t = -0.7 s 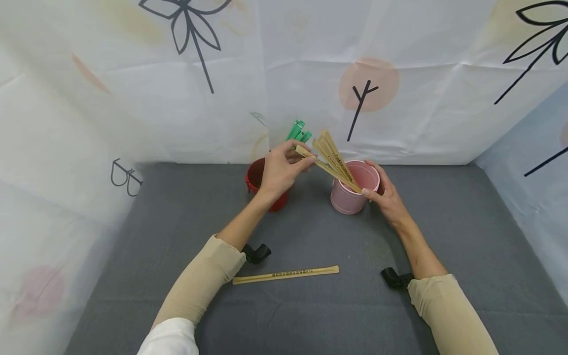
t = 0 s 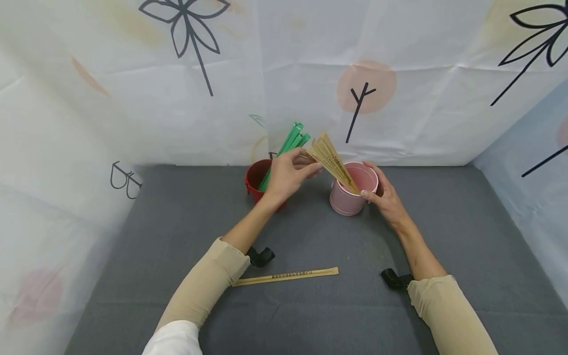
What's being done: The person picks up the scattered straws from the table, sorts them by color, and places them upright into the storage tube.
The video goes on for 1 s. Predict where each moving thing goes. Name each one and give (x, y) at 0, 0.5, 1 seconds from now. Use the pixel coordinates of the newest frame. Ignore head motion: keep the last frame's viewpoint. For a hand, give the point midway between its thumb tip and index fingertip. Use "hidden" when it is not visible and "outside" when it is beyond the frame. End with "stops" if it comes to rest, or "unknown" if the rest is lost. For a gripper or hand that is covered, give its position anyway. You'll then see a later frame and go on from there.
left hand: (318, 164) (301, 187) (285, 207)

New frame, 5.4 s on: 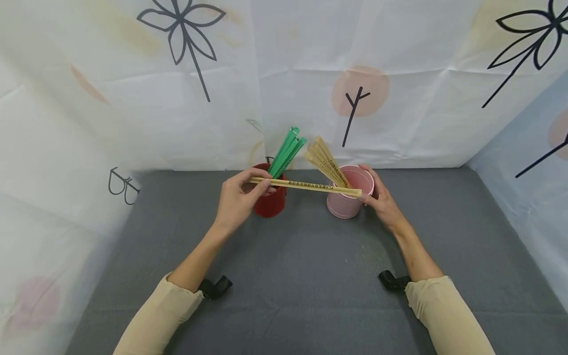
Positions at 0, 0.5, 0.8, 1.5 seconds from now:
tan paper-wrapped straw: (305, 185) (313, 177) (319, 178) (329, 176)
left hand: (269, 182) (288, 168) (297, 168) (314, 164)

